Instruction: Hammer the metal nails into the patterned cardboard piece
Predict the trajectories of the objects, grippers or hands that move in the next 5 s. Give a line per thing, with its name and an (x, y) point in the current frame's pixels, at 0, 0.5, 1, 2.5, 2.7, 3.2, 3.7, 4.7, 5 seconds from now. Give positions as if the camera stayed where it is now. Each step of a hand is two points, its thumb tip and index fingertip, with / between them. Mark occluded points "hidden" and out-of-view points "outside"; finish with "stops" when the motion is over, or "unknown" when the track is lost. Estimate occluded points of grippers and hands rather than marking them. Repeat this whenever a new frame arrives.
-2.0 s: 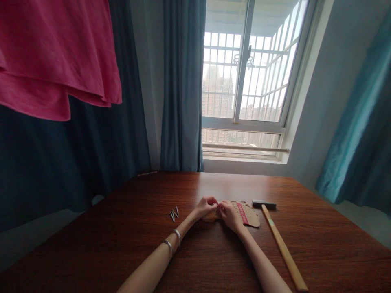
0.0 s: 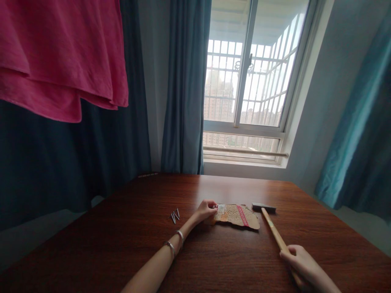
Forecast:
hammer with wooden handle: (276, 234) (275, 232) (273, 230) (237, 223) (237, 219) (237, 223) (237, 228) (238, 219) (238, 219)
right hand: (280, 253)/(285, 257) (283, 248)/(276, 243) (279, 241)/(276, 245) (247, 246)/(247, 255) (247, 245)/(247, 254) (247, 246)/(247, 255) (246, 251)/(246, 259) (247, 245)/(245, 251) (246, 243)/(244, 252)

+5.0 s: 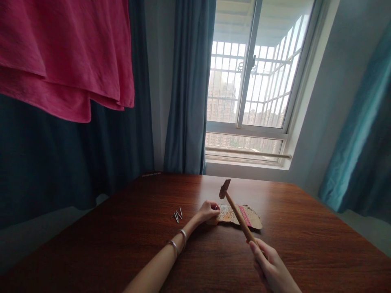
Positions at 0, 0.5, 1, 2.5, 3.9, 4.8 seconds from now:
hammer with wooden handle: (241, 220) (241, 223) (240, 227) stops
right hand: (249, 244)/(247, 252) (249, 246)/(247, 254) (248, 249)/(245, 255) (247, 249)/(244, 256) (245, 250)/(242, 256) (248, 255)/(244, 259)

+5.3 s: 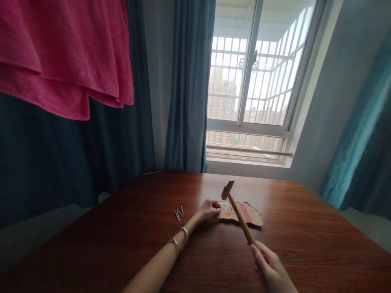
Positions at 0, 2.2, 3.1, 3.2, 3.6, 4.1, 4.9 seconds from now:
hammer with wooden handle: (242, 221) hidden (292, 234) (292, 235) (292, 238) stops
left hand: (219, 210)/(220, 209) (216, 206)/(222, 202) (208, 198)/(213, 199) stops

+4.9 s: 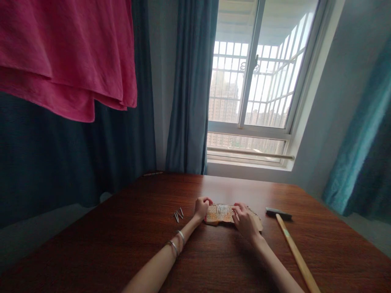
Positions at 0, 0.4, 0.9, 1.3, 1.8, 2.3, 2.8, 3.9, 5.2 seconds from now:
metal nail: (181, 212) (181, 212) (181, 212) (181, 212) (183, 211) (187, 208) (209, 197) (227, 204) (223, 209)
left hand: (208, 202)/(213, 204) (208, 202)/(213, 204) (209, 201)/(214, 203) (189, 204)/(188, 205) (182, 211)/(182, 210) (187, 209)/(187, 208) (210, 197)/(209, 198) (217, 199)/(220, 197) (219, 212)/(222, 204)
right hand: (236, 213)/(232, 211) (232, 215)/(228, 210) (233, 216)/(229, 210) (233, 216)/(229, 211) (233, 216)/(229, 211) (233, 216)/(229, 210) (232, 208)/(229, 208) (228, 206)/(226, 207) (225, 209)/(223, 210)

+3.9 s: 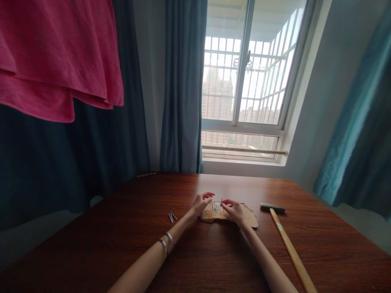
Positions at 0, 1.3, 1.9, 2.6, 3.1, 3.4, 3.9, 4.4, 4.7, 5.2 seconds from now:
left hand: (211, 197)/(214, 195) (214, 210)/(217, 202) (214, 209)/(217, 204) (216, 209)/(218, 207) stops
right hand: (222, 203)/(220, 205) (219, 207)/(217, 208) (219, 207)/(217, 207) (218, 208)/(216, 207) (218, 208)/(216, 208) (219, 209)/(217, 210) (219, 210)/(217, 210) (259, 215)/(259, 211) (288, 247)/(293, 247) (286, 243)/(286, 243)

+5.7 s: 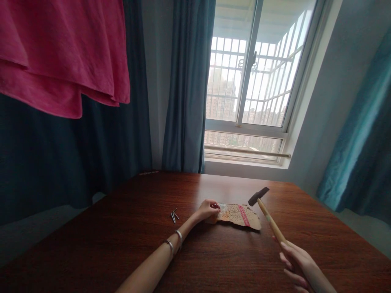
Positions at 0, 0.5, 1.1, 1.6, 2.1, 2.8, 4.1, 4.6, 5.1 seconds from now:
hammer with wooden handle: (276, 230) (243, 221) (240, 225) (239, 222) (238, 225) (239, 224) (239, 222) (243, 225) (236, 224)
right hand: (279, 244)/(271, 240) (254, 237)/(250, 223) (248, 236)/(246, 223) (247, 238)/(244, 223) (244, 240)/(242, 225) (246, 239)/(245, 225) (247, 239)/(246, 226) (249, 239)/(249, 226) (243, 241)/(242, 227)

